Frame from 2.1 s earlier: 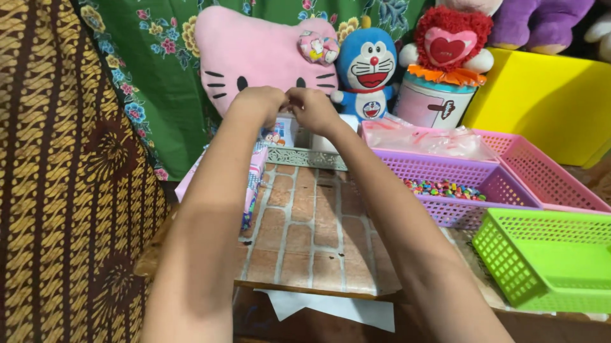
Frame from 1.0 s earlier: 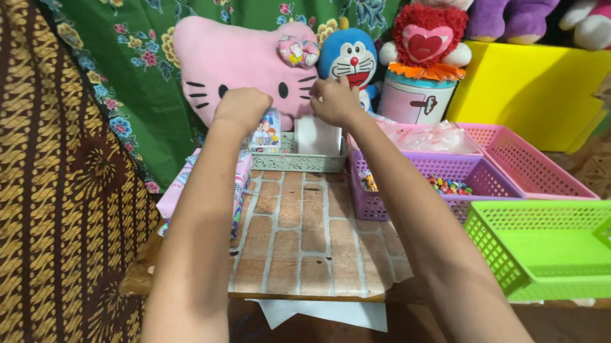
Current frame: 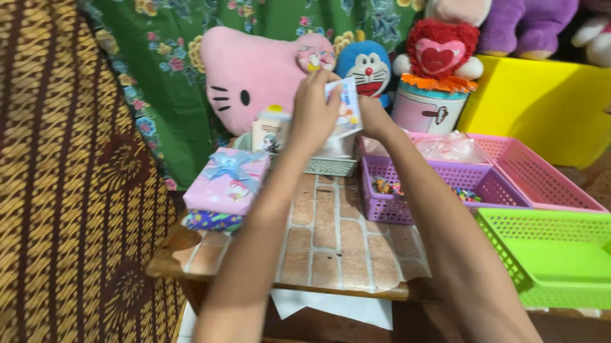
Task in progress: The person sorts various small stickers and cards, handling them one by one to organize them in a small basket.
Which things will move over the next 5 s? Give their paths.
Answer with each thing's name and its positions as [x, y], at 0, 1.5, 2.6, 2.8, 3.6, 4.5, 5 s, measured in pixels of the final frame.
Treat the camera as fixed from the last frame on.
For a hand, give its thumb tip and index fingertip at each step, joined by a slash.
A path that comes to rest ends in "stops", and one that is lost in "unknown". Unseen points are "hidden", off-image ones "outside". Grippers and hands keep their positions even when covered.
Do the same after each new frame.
blue cartoon card: [345, 105] [358, 117] [372, 92] [371, 93] [380, 91] [374, 92] [358, 111]
clear plastic sleeve: hidden [317, 126] [337, 135] [337, 135] [335, 134] [337, 135] [340, 136]
left hand: [338, 87]/[338, 81] [311, 126]/[295, 106] [339, 133]/[336, 130] [338, 130]/[334, 128] [333, 128]/[329, 126] [338, 127]/[334, 125] [337, 124]/[336, 122]
right hand: [344, 117]/[344, 110] [366, 128]/[366, 120] [369, 103]/[377, 94] [367, 105]/[375, 97] [377, 99]/[388, 92] [369, 104]/[380, 96] [366, 119]/[368, 108]

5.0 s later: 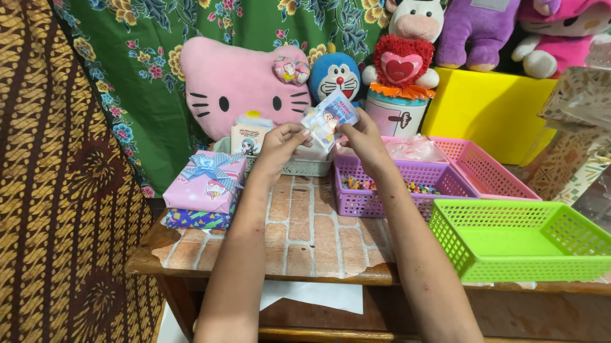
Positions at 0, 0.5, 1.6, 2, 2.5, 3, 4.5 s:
blue cartoon card: [329, 119] [316, 134] [314, 147] stops
right hand: [337, 127]/[338, 116] [336, 123]/[333, 120] [324, 134]/[324, 122] [322, 133]/[320, 130] [323, 136]/[319, 129] [325, 133]/[322, 130] [320, 143]/[319, 139]

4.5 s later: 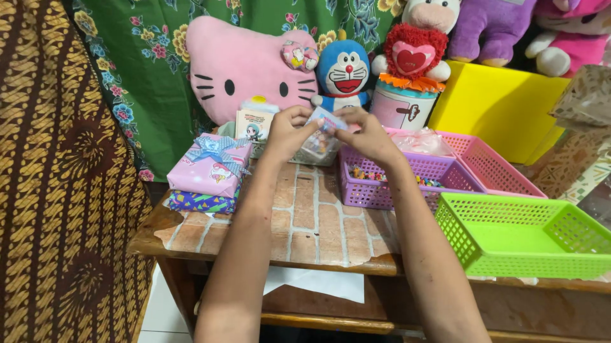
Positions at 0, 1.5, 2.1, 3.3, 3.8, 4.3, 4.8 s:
blue cartoon card: [322, 134] [317, 152] [319, 145] [334, 128] [317, 121] [276, 131] [267, 140]
clear plastic sleeve: [321, 137] [317, 150] [319, 143] [334, 126] [317, 120] [276, 129] [264, 136]
cream card with girl on scooter: [253, 128] [253, 128] [253, 128] hidden hidden [253, 116] [260, 107]
stack of sleeved cream cards: [259, 116] [259, 116] [259, 116] [267, 127] [269, 128] [254, 117] [261, 110]
left hand: [322, 122]/[319, 114] [323, 114]/[320, 105] [325, 109]/[321, 100] [254, 128]/[261, 118] [252, 131]/[261, 128] [246, 97]/[252, 96] [242, 95]/[253, 95]
right hand: [332, 131]/[331, 127] [328, 136]/[330, 138] [333, 132]/[330, 126] [344, 121]/[353, 92] [329, 110]/[331, 97] [284, 121]/[280, 114] [281, 103]/[264, 99]

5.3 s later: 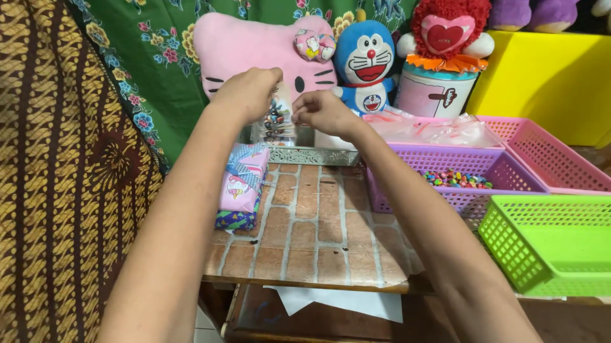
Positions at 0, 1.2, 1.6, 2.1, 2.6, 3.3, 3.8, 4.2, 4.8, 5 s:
cream card with girl on scooter: [275, 112] [283, 125] [335, 124] [363, 118] [400, 67] [392, 66] [374, 84] [366, 92] [366, 95] [369, 98]
clear plastic sleeve: hidden hidden [353, 76] [337, 93] [338, 121] [340, 124] stops
stack of sleeved cream cards: [276, 116] [283, 130] [275, 126] stops
left hand: [265, 95]/[278, 83] [270, 105]/[282, 100] [328, 105]/[330, 98] [338, 111]/[348, 98] [335, 116]/[336, 112] [347, 125]/[340, 122] [349, 126]/[342, 122] [342, 106]/[343, 105] [337, 106]/[321, 80] [339, 107]/[321, 77]
right hand: [296, 117]/[288, 111] [345, 112]/[345, 108] [361, 70]/[351, 67] [366, 120]/[363, 96] [389, 78]/[406, 61] [382, 77]/[392, 64] [366, 92]/[373, 74] [365, 104]/[369, 84] [368, 106]/[368, 101] [373, 110]/[371, 105]

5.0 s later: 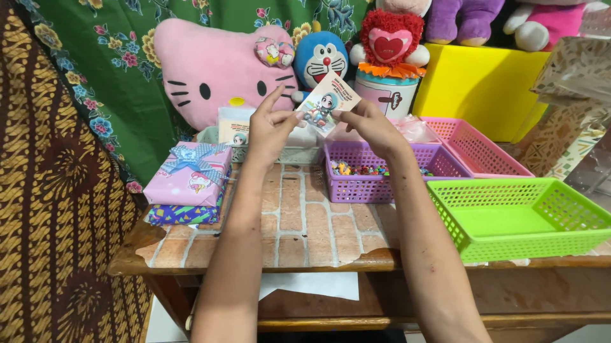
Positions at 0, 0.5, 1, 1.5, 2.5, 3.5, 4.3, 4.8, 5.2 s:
cream card with girl on scooter: [327, 104] [313, 122] [299, 137] [305, 131] [308, 141] [302, 139] [304, 144] [300, 150] [306, 153]
clear plastic sleeve: [308, 129] [305, 135] [294, 152] [301, 148] [306, 146] [301, 143] [303, 145] [301, 148] [306, 150]
left hand: [302, 113]/[283, 84] [304, 117]/[291, 89] [295, 112]/[282, 89] [297, 108]/[302, 111] [310, 116]/[313, 117] [298, 109]/[302, 112] [303, 113]/[305, 104] [303, 115]/[302, 112] [301, 119]/[301, 116]
right hand: [334, 116]/[332, 111] [327, 106]/[326, 100] [315, 123]/[309, 119] [322, 118]/[318, 118] [319, 120]/[313, 118] [311, 126]/[310, 131] [319, 116]/[316, 116] [314, 125]/[311, 128] [315, 125]/[312, 119]

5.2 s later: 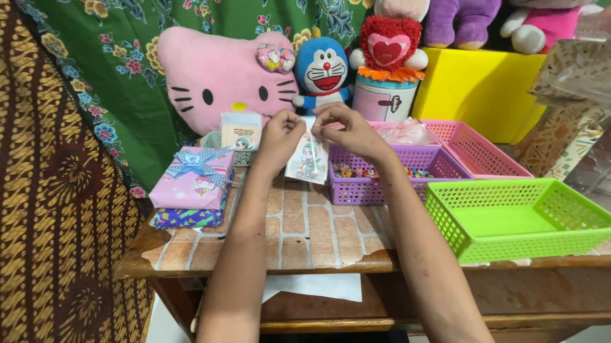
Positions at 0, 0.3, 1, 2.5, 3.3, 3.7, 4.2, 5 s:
cream card with girl on scooter: [308, 157] [308, 156] [307, 126] [299, 127] [306, 123] stops
clear plastic sleeve: [308, 154] [308, 154] [307, 124] [299, 125] [306, 120] stops
left hand: [303, 123]/[304, 121] [309, 118]/[309, 111] [291, 108]/[288, 104] [300, 105]/[305, 112] [287, 113]/[287, 111] stops
right hand: [317, 130]/[314, 124] [321, 126]/[317, 123] [334, 109]/[331, 100] [317, 128]/[317, 111] [328, 119]/[323, 114] [327, 121]/[322, 116] [341, 136]/[320, 133] [328, 116]/[323, 116]

